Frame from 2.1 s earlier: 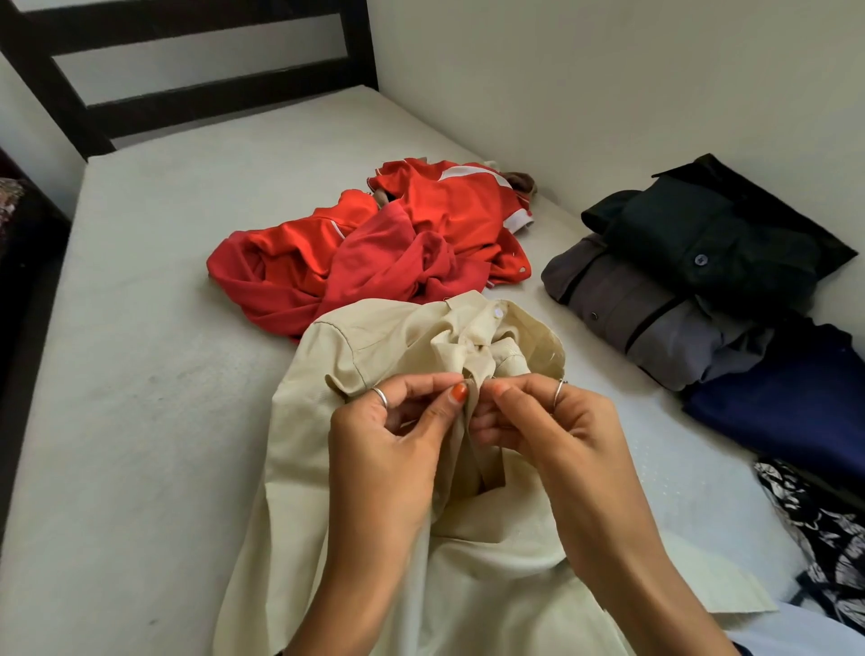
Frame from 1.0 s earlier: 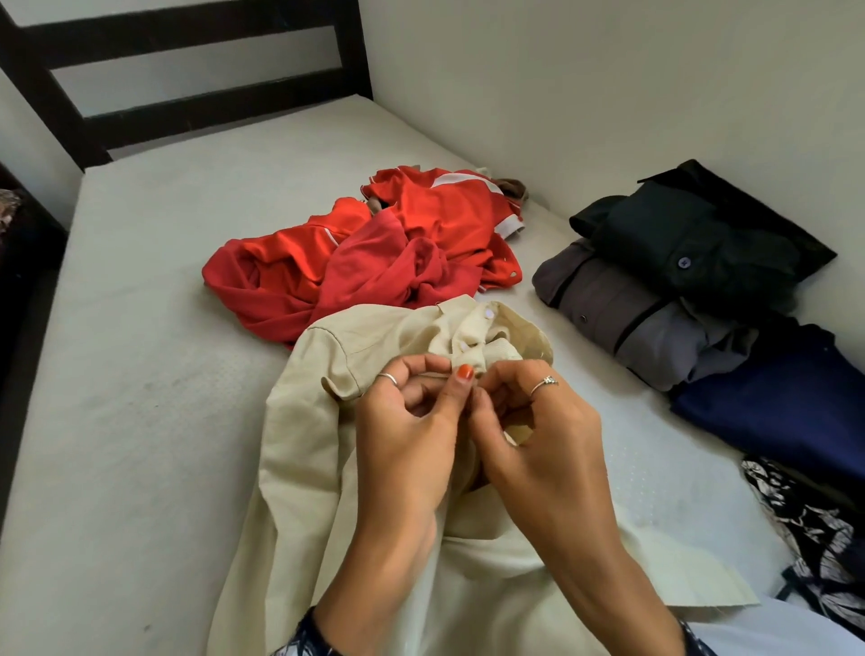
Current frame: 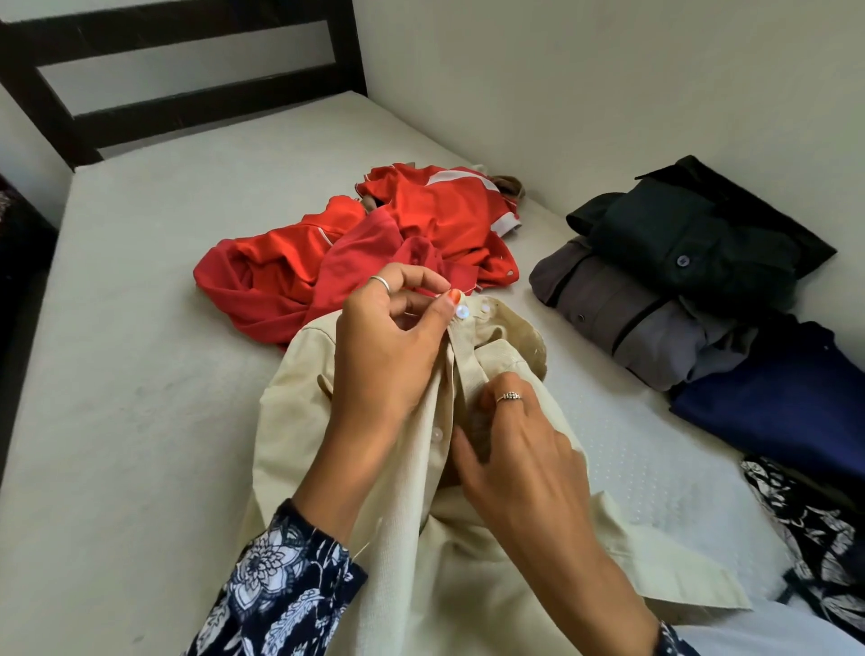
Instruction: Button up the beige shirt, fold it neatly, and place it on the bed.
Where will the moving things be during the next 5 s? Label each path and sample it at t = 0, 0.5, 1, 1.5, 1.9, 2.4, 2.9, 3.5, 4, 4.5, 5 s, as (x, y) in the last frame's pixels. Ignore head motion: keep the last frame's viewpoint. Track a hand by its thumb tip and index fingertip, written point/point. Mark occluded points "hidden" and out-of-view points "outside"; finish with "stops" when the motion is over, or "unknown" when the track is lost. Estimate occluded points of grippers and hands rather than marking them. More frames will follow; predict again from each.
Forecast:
beige button-up shirt: (426, 487) (394, 445) (443, 538) (421, 525) (412, 508) (402, 513) (397, 451) (392, 532) (382, 546) (378, 542) (379, 534)
left hand: (456, 290)/(451, 289) (463, 490)/(473, 459) (428, 472)/(425, 435) (424, 462)/(431, 437) (424, 462)/(431, 426) (364, 359)/(374, 360) (267, 197)/(284, 185) (379, 581)/(378, 621) (398, 601)/(412, 608) (404, 592)/(424, 582) (406, 579)/(415, 566)
right hand: (447, 412)/(481, 400) (464, 439)/(474, 442) (447, 457)/(433, 452) (442, 461)/(427, 449) (435, 452)/(411, 434) (441, 348)/(420, 354) (475, 193)/(439, 221) (413, 594)/(404, 601) (419, 592)/(422, 619) (412, 609)/(403, 622) (428, 626)/(405, 585)

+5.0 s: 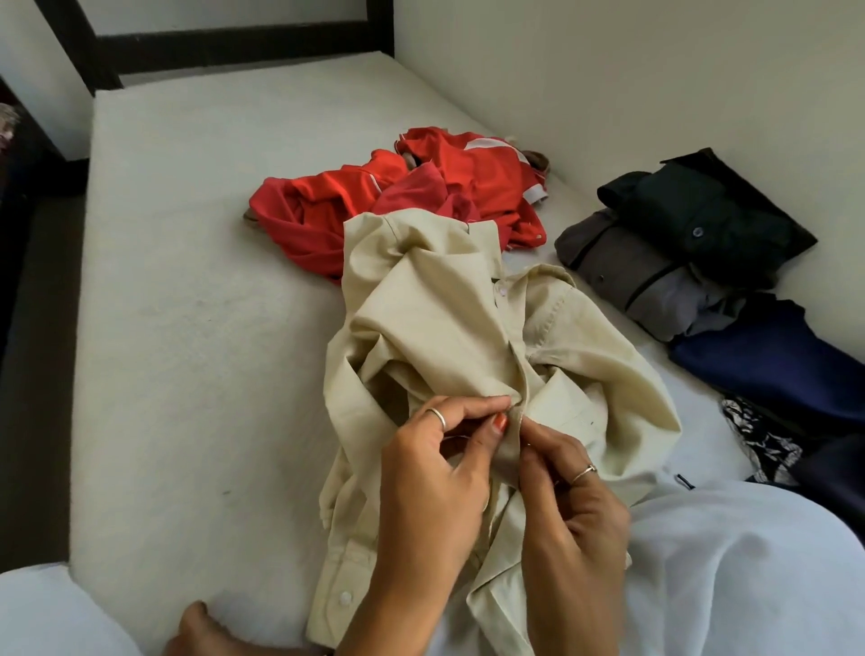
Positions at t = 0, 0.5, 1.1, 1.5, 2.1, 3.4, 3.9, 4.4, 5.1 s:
beige button-up shirt: (487, 379) (492, 388) (508, 361) (519, 411) (485, 409) (517, 393) (491, 437) (502, 446) (512, 431)
left hand: (501, 415)/(518, 397) (501, 427)/(507, 419) (520, 376)/(506, 371) (525, 354)/(502, 364) (550, 217)/(550, 201) (496, 278)/(502, 278) (449, 284)/(505, 308) (471, 309)/(477, 298) (511, 380)/(519, 364)
right hand: (521, 441)/(512, 407) (508, 439)/(502, 437) (513, 420)/(514, 413) (532, 373)/(525, 380) (567, 329)/(556, 333) (679, 287)/(657, 294) (607, 354)/(574, 373) (506, 372)/(499, 391) (520, 412)/(518, 360)

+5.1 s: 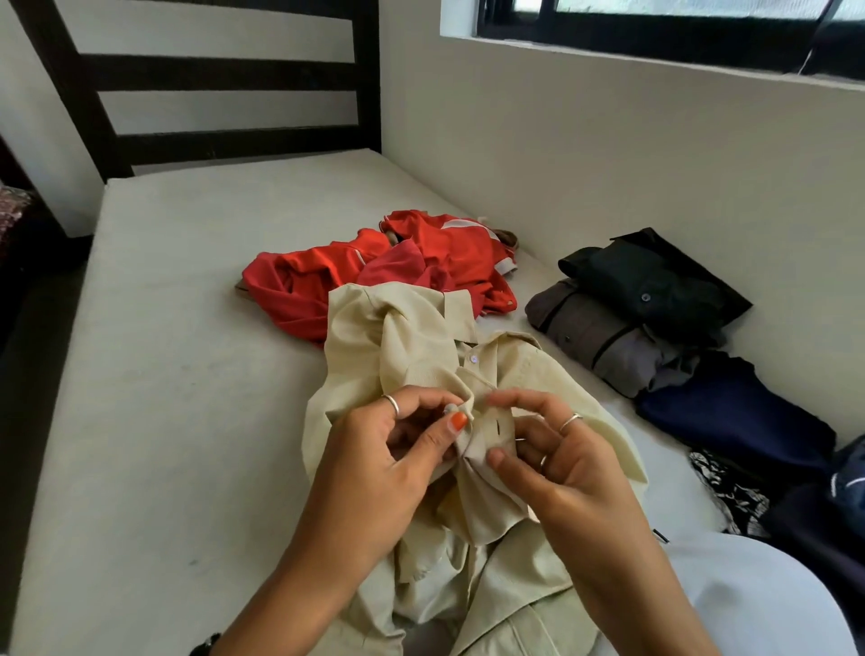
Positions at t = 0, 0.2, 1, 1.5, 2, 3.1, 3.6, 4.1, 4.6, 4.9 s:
beige button-up shirt: (473, 473) (475, 475) (462, 481) (457, 487) (463, 513) (458, 507) (457, 454) (467, 450) (450, 442) (441, 460)
left hand: (468, 423)/(476, 409) (468, 434)/(475, 412) (461, 447)/(478, 422) (454, 449)/(464, 430) (452, 453)/(478, 412) (473, 384)/(485, 397) (491, 240)/(500, 263) (431, 370)/(426, 390) (357, 259)/(362, 300) (375, 273)/(377, 314)
right hand: (483, 457)/(478, 408) (491, 446)/(493, 419) (462, 447)/(466, 447) (476, 440)/(451, 445) (460, 446)/(457, 459) (490, 395)/(480, 404) (505, 338)/(504, 350) (566, 357)/(531, 365) (586, 327)/(581, 335) (600, 346)/(574, 337)

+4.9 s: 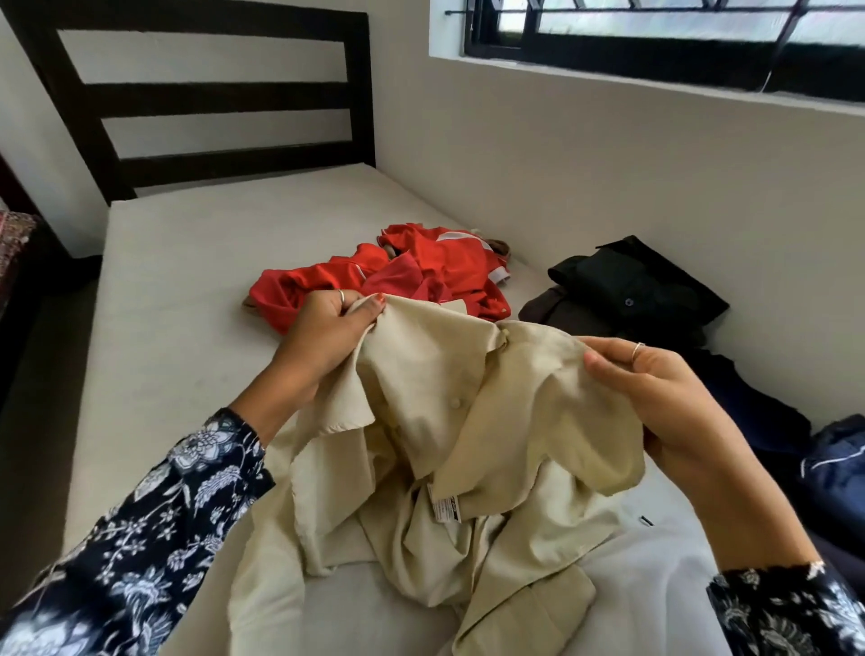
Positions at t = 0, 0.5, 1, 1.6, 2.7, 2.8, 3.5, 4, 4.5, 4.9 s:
beige button-up shirt: (446, 460) (464, 471) (458, 485) (459, 446) (442, 421) (442, 420) (453, 423) (462, 500) (454, 479) (433, 455)
left hand: (381, 294)/(384, 331) (420, 327)/(419, 298) (471, 420)/(472, 424) (439, 407)/(444, 411) (500, 451)/(516, 436) (504, 449)/(516, 437) (480, 455)/(492, 442) (476, 430)/(472, 419) (429, 407)/(436, 409) (404, 318)/(409, 319)
right hand: (582, 354)/(560, 346) (568, 413)/(552, 395) (549, 428)/(536, 419) (560, 437)/(569, 444) (495, 460)/(498, 454) (496, 459)/(498, 456) (484, 456)/(478, 466) (483, 447)/(480, 454) (548, 398)/(543, 419) (535, 385)/(558, 390)

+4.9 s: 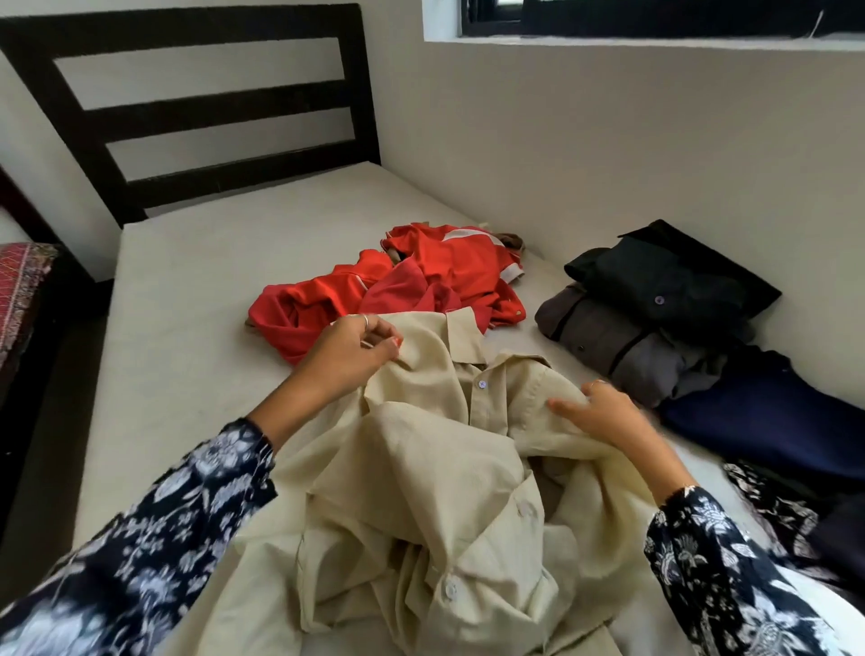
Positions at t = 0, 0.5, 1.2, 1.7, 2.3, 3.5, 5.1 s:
beige button-up shirt: (439, 487) (430, 477) (434, 454) (431, 348) (276, 242) (379, 19) (358, 81)
left hand: (397, 340)/(403, 340) (414, 339)/(395, 308) (399, 312)/(391, 320) (227, 78)/(240, 106) outside outside outside
right hand: (551, 400)/(578, 402) (483, 472)/(505, 496) (521, 416)/(530, 420) (655, 253)/(645, 267) (386, 306)/(407, 282) unknown

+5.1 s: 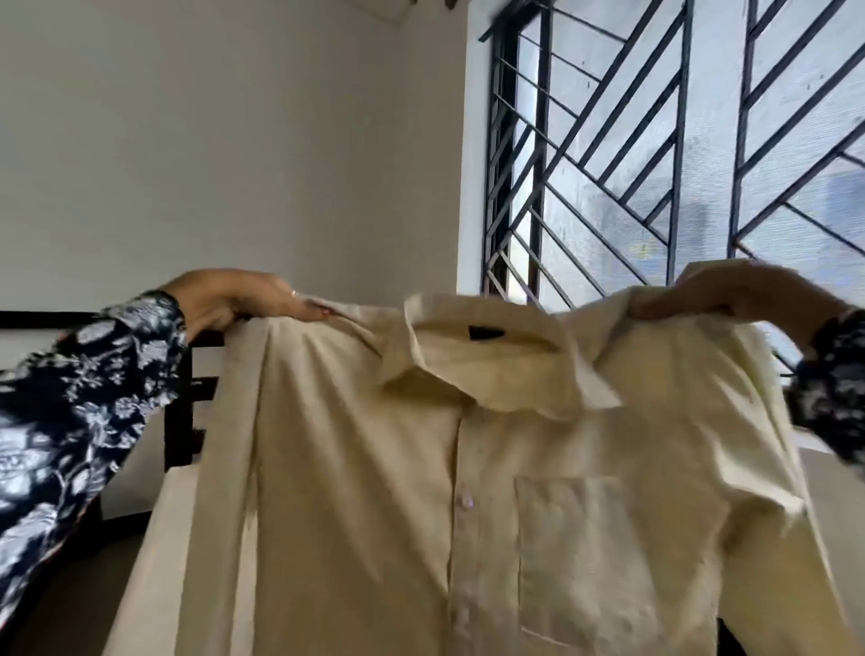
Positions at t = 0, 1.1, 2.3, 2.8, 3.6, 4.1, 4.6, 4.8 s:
beige button-up shirt: (480, 487) (460, 511) (489, 582) (441, 416) (426, 612) outside outside outside
left hand: (335, 319)/(314, 333) (382, 299)/(359, 310) (174, 231)/(149, 260) outside (256, 390)/(206, 415) (305, 549)/(299, 554) outside outside
right hand: (635, 326)/(673, 344) (525, 353)/(513, 341) (750, 269)/(717, 267) (821, 28)/(811, 20) (632, 431)/(633, 431) (570, 564)/(575, 575) (511, 598)/(519, 566) (415, 645)/(416, 609)

